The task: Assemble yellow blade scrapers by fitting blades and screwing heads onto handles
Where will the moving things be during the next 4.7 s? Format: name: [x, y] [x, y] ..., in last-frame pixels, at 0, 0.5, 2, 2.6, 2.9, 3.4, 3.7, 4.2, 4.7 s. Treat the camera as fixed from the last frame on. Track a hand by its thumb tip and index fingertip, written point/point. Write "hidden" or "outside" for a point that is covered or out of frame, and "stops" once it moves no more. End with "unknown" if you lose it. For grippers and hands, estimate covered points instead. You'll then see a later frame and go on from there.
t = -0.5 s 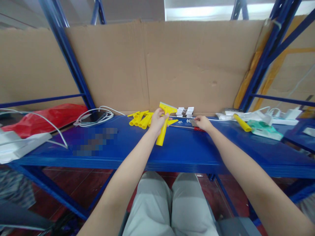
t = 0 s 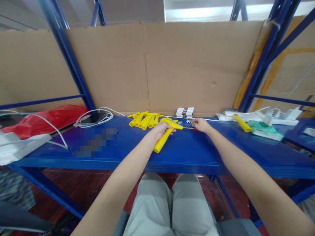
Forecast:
right hand: [194, 125]/[190, 123] [191, 123]/[186, 122] [185, 124]/[185, 124] [184, 124]/[186, 126] [187, 124]/[187, 127] [190, 128]/[188, 128] [189, 127]/[188, 128] stops

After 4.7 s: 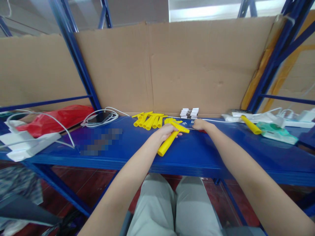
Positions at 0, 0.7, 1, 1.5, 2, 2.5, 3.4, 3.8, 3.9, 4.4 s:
small metal screw: hidden hidden hidden [180, 118] [176, 123] stops
right hand: [192, 127]/[192, 126] [194, 127]/[194, 128] [193, 127]/[194, 130] [180, 119]/[181, 122] [177, 123]/[178, 125] stops

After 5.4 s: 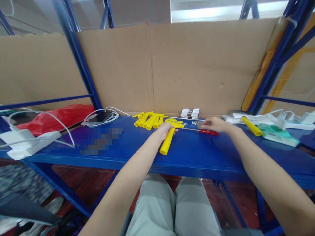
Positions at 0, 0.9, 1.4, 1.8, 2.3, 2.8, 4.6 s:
red-handled screwdriver: [199, 130] [199, 131] [201, 123] [204, 116] [202, 120] [202, 120] [199, 120]
left hand: [173, 127]/[174, 122] [173, 127]/[173, 123] [175, 127]/[174, 123] [175, 130]/[176, 126] [176, 130]/[176, 126] [175, 130]/[177, 127] [172, 128]/[168, 119]
right hand: [200, 126]/[202, 127] [199, 132]/[201, 133] unknown

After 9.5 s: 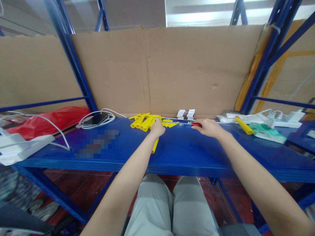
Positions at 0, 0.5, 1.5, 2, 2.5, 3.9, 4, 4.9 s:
red-handled screwdriver: [190, 124] [191, 124] [191, 126] [191, 126] [191, 126] [192, 130] stops
right hand: [193, 127]/[193, 126] [193, 126]/[193, 126] [193, 128]/[195, 127] [192, 129]/[194, 127] [191, 129]/[193, 128] [194, 133]/[196, 133] stops

